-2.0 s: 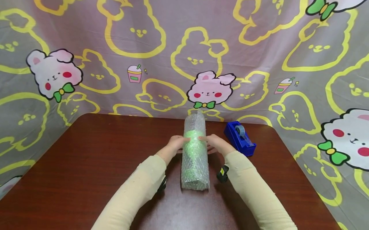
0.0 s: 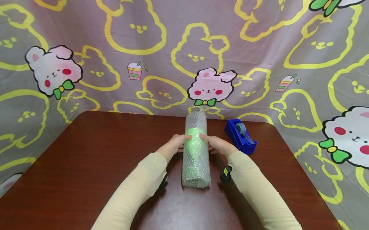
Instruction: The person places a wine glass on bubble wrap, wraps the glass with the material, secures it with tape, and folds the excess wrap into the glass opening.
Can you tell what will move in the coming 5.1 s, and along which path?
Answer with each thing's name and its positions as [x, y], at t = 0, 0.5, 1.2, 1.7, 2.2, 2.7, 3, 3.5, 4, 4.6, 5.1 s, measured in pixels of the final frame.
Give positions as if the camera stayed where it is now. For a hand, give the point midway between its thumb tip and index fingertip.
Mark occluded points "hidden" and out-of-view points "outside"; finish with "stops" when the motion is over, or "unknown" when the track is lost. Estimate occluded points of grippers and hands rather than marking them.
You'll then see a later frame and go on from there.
green wine glass in bubble wrap: [196, 149] [196, 149] [197, 145] [197, 143] [198, 140] [199, 137] [199, 135] [200, 130] stops
left hand: [189, 137] [190, 138] [190, 135] [190, 132] [191, 128] [192, 124] stops
right hand: [201, 139] [201, 139] [202, 136] [202, 135] [203, 131] [204, 127] [204, 126] [206, 125] [207, 125] [208, 128] [208, 128]

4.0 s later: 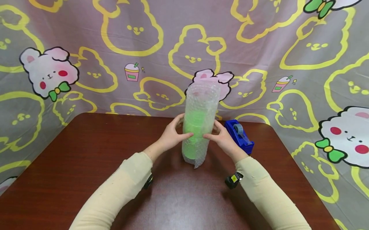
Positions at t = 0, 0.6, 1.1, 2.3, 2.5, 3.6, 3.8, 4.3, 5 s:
green wine glass in bubble wrap: [198, 129] [199, 131] [200, 131] [199, 132] [200, 132] [199, 136] stops
left hand: [191, 123] [192, 126] [191, 124] [192, 119] [192, 119] [193, 120] [194, 119] [198, 120] [195, 123]
right hand: [204, 126] [205, 128] [206, 129] [205, 129] [209, 124] [211, 122] [211, 122] [211, 123] [212, 114]

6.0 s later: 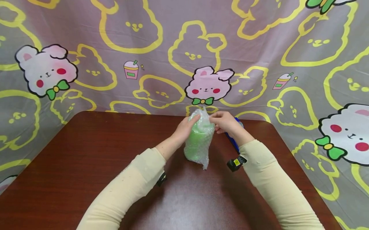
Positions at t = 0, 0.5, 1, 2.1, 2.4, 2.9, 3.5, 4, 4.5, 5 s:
left hand: [196, 117] [198, 121] [196, 123] [197, 121] [195, 122] [194, 123] [193, 124] [194, 125] [194, 124] [196, 122]
right hand: [209, 120] [209, 120] [207, 119] [206, 123] [205, 122] [206, 120] [206, 122] [206, 125] [201, 121] [202, 121]

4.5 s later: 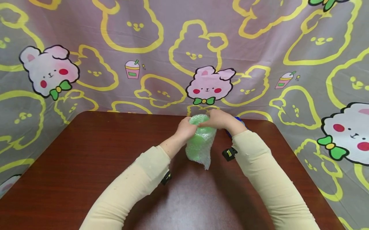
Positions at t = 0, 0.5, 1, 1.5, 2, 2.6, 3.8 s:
right hand: [202, 121] [202, 121] [206, 120] [211, 128] [207, 125] [208, 122] [200, 123]

